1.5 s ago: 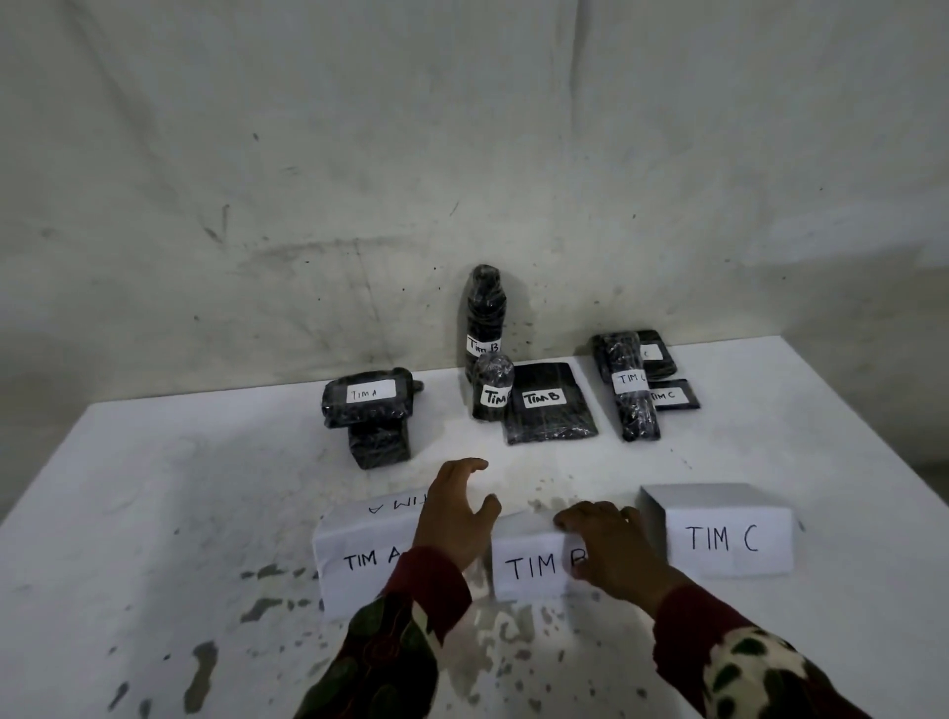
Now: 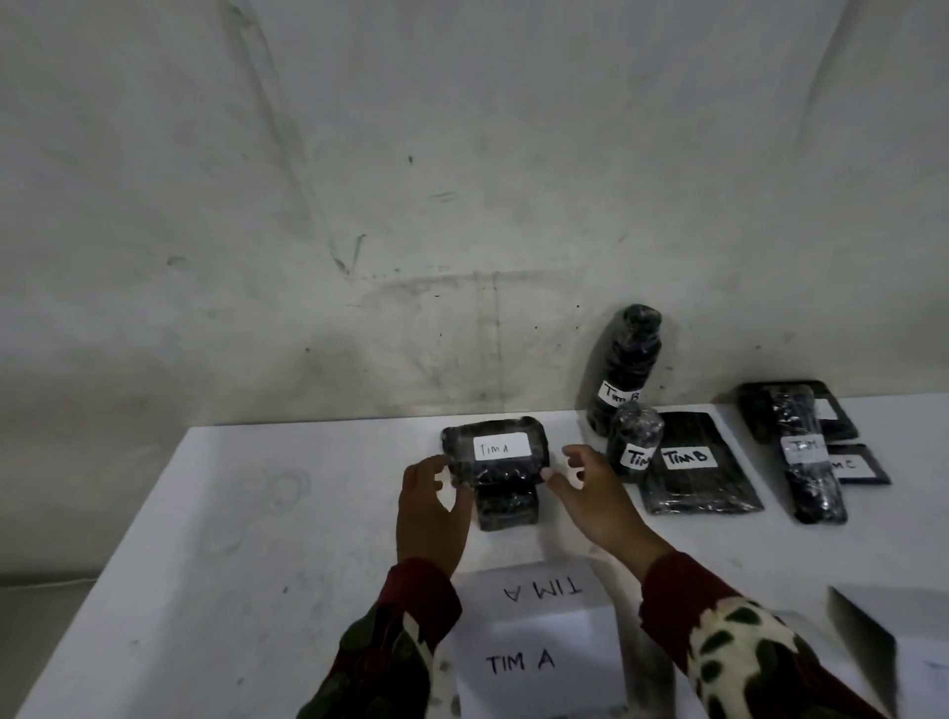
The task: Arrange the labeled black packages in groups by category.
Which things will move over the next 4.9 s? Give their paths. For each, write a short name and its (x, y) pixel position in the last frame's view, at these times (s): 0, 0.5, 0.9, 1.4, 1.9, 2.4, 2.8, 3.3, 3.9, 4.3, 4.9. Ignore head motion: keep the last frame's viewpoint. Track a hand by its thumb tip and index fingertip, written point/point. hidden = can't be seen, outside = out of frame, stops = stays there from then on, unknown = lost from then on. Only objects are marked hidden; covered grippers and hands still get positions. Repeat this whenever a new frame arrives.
flat black package labeled Tim A: (495, 451) (477, 456) (420, 445) (424, 455) (443, 460) (443, 460) (436, 453) (436, 442) (428, 446) (431, 453) (438, 470)
slim black bottle-shaped package labeled Tim A: hidden (480, 426) (501, 429) (495, 418) (450, 398) stops
black box-shaped package labeled Tim A: (507, 503) (507, 503) (507, 503) (507, 503) (507, 503) (507, 503) (507, 503) (507, 503) (508, 481) (512, 429) (494, 411)
left hand: (466, 483)/(447, 455) (447, 447)/(448, 451) (392, 450)/(394, 446) (396, 457)/(397, 456) (417, 456)/(418, 455) (417, 455)/(418, 453) (409, 450)/(412, 446) (412, 436)/(412, 436) (400, 441)/(402, 441) (405, 447)/(405, 447) (412, 459)/(414, 459)
right hand: (543, 467)/(558, 447) (532, 434)/(522, 449) (531, 446)/(524, 417) (515, 416)/(511, 398) (450, 372)/(440, 361) (446, 377)/(440, 346) (439, 391)/(444, 347) (479, 385)/(486, 370) (499, 523)/(499, 427) (508, 438)/(516, 399) (499, 433)/(508, 400)

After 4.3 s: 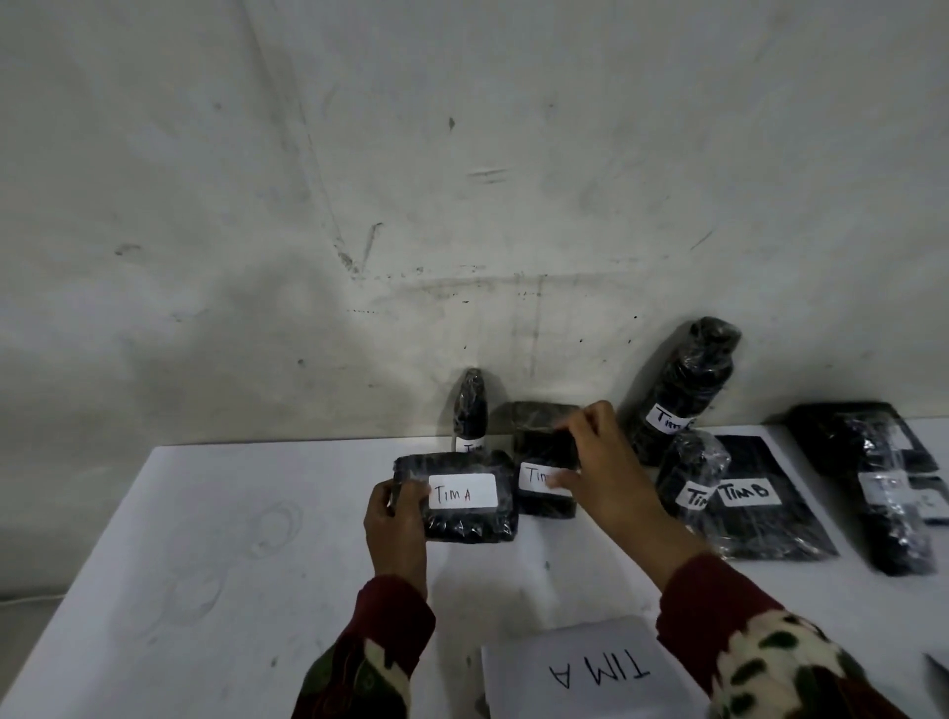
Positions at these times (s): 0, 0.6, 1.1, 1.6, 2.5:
flat black package labeled Tim A: (455, 497) (464, 518) (490, 551) (514, 543) (514, 553)
black box-shaped package labeled Tim A: (546, 461) (523, 438) stops
folded paper sign TIM A: (584, 678) (584, 678) (584, 678) (584, 678) (575, 710)
left hand: (421, 486)/(422, 487) (430, 500)/(433, 501) (456, 526)/(458, 530) (481, 517)/(484, 527) (488, 623)/(475, 610)
right hand: (546, 475)/(553, 427) (533, 467)/(542, 427) (572, 498)/(574, 487) (558, 539)/(557, 510) outside/(627, 637)

